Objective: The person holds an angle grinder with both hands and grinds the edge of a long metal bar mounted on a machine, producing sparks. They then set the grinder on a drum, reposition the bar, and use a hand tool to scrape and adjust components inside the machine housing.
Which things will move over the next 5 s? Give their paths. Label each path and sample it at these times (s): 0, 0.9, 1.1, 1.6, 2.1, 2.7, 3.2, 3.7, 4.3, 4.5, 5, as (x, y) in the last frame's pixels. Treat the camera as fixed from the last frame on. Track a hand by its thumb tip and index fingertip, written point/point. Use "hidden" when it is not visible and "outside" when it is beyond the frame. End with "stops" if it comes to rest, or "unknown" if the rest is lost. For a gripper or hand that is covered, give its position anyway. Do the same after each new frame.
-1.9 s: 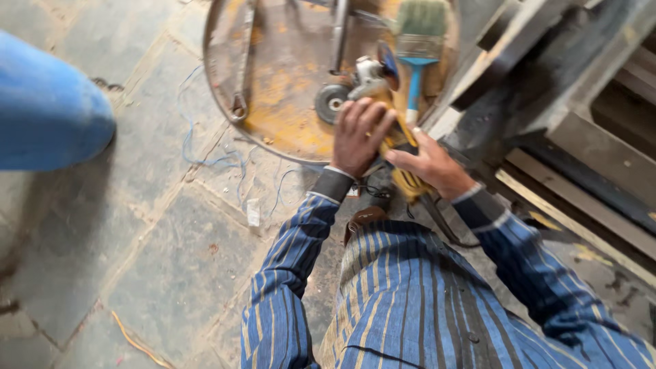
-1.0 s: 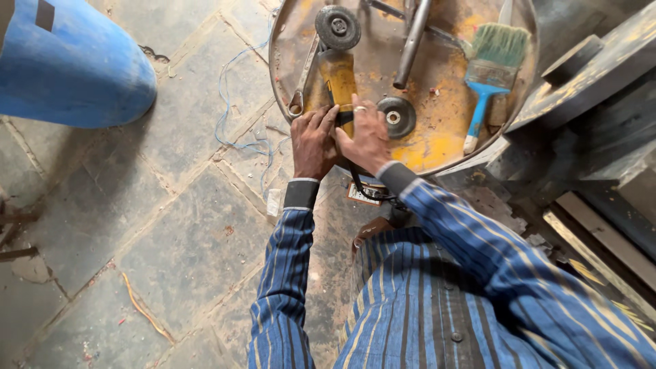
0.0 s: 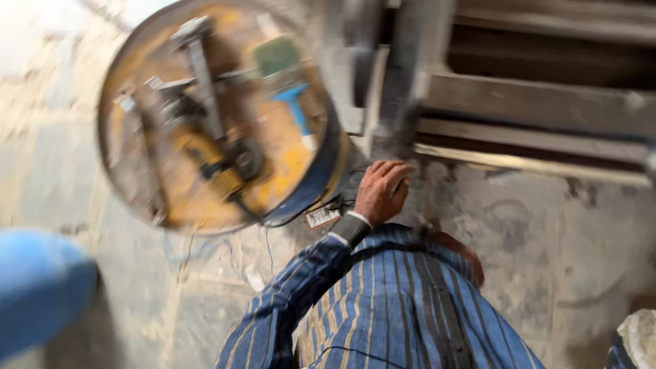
left hand: (405, 180)/(409, 167) (473, 166)/(475, 155) (471, 165)/(473, 153) (445, 161)/(452, 150) (447, 164)/(451, 152) (528, 182)/(534, 165) (538, 180)/(537, 172) (536, 185)/(531, 176) (538, 182)/(539, 174) (540, 181)/(540, 173) (543, 178)/(544, 170)

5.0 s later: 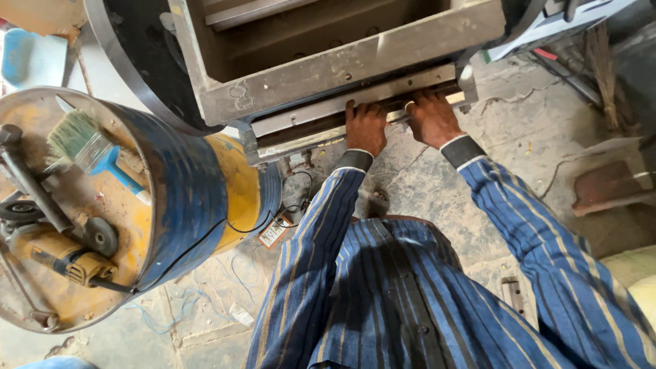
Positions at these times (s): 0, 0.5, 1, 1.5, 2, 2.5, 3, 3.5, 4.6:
left hand: (387, 122)/(384, 113) (383, 153)/(374, 158) (376, 133)/(394, 115) (290, 218)/(291, 201) (261, 288)/(267, 279) (263, 265)/(267, 248) (274, 249)/(259, 226) (262, 226)/(265, 215) (148, 312)/(139, 302)
right hand: (411, 121)/(410, 110) (394, 114)/(391, 108) (377, 144)/(388, 112) (282, 93)/(262, 75) (256, 75)/(232, 53) (258, 78)/(250, 71) (264, 76)/(274, 74) (304, 153)/(310, 154) (240, 220)/(244, 221)

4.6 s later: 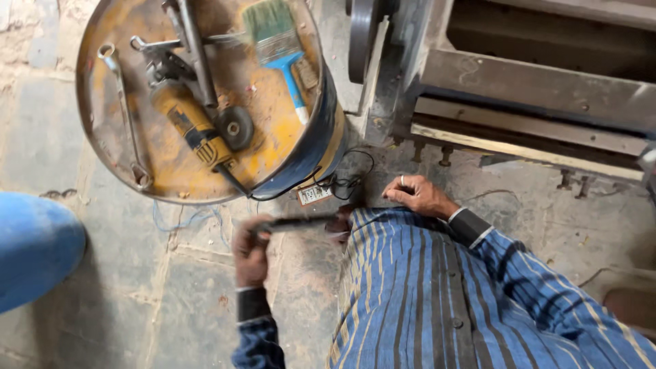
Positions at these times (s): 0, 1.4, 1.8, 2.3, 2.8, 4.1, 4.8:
smartphone in dark flip case: (294, 223) (419, 194) (430, 179) (435, 180) (432, 181) (114, 101) (75, 75)
left hand: (272, 233)/(270, 221) (386, 144)/(399, 148) (402, 130)/(414, 141) (410, 130)/(423, 140) (408, 130)/(421, 135) (73, 128)/(61, 127) (70, 88)/(64, 102)
right hand: (388, 195)/(385, 196) (452, 170)/(433, 183) (472, 161)/(445, 167) (478, 166)/(450, 169) (477, 162)/(446, 170) (246, 133)/(237, 115) (232, 241)/(219, 241)

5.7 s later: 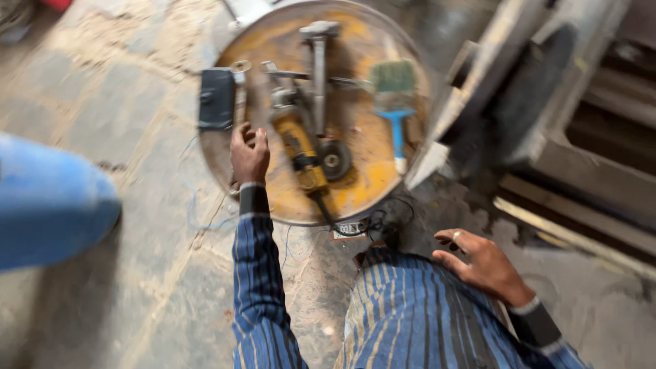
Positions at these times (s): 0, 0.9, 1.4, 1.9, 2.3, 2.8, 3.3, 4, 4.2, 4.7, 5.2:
yellow angle grinder: (298, 144) (280, 157) (489, 274) outside outside outside outside (621, 358) (600, 348) (590, 336) (590, 336)
left hand: (259, 132)/(244, 127) (300, 153)/(283, 149) (506, 278)/(473, 244) outside outside outside outside (638, 354)/(623, 347) (613, 337)/(604, 334) (591, 317)/(582, 316) (587, 315)/(580, 318)
right hand: (436, 260)/(439, 239) (486, 318)/(489, 314) (498, 350)/(529, 284) outside outside outside outside (631, 360)/(605, 352) (613, 349)/(593, 344) (606, 336)/(586, 331) (603, 334)/(587, 332)

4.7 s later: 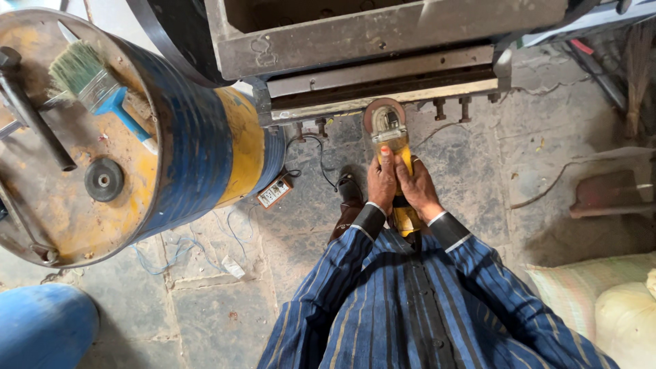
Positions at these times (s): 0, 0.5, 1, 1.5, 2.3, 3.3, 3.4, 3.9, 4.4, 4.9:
yellow angle grinder: (395, 167) (396, 167) (402, 166) (405, 165) (415, 164) (429, 167) (429, 167) (436, 166) (439, 167) (445, 166)
left hand: (385, 151)/(394, 151) (383, 151)/(395, 153) (388, 151)/(399, 152) (392, 150)/(402, 151) (404, 149)/(410, 149) (421, 149)/(424, 155) (421, 148)/(424, 155) (428, 148)/(428, 153) (432, 149)/(434, 152) (439, 148)/(440, 152)
right hand: (399, 160)/(396, 163) (397, 160)/(399, 163) (402, 160)/(406, 164) (405, 161)/(408, 162) (416, 159)/(417, 163) (431, 159)/(432, 161) (432, 159)/(432, 161) (438, 159)/(439, 161) (442, 160)/(444, 161) (449, 159)/(448, 160)

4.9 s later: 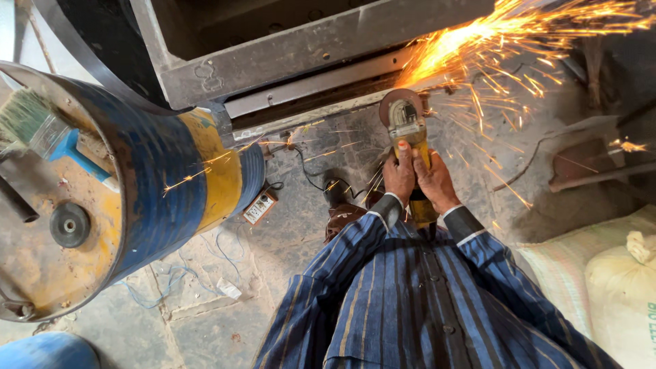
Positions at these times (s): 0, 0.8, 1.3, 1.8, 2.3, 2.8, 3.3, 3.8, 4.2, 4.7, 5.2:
yellow angle grinder: (413, 160) (425, 153) (416, 150) (409, 151) (401, 151) (378, 161) (388, 162) (408, 156) (423, 152) (427, 151) (396, 160)
left hand: (404, 144)/(407, 146) (417, 136)/(419, 137) (405, 134)/(409, 131) (398, 134)/(403, 132) (388, 136)/(393, 134) (363, 146)/(377, 148) (375, 148)/(384, 148) (396, 141)/(403, 143) (414, 137)/(418, 137) (425, 133)/(419, 140) (396, 140)/(389, 145)
right hand: (415, 153)/(415, 153) (427, 146)/(427, 148) (417, 143)/(420, 143) (408, 142)/(413, 143) (399, 143)/(405, 145) (375, 153)/(386, 150) (387, 157)/(397, 155) (408, 150)/(414, 152) (424, 147)/(428, 144) (432, 142)/(427, 146) (402, 148)/(393, 161)

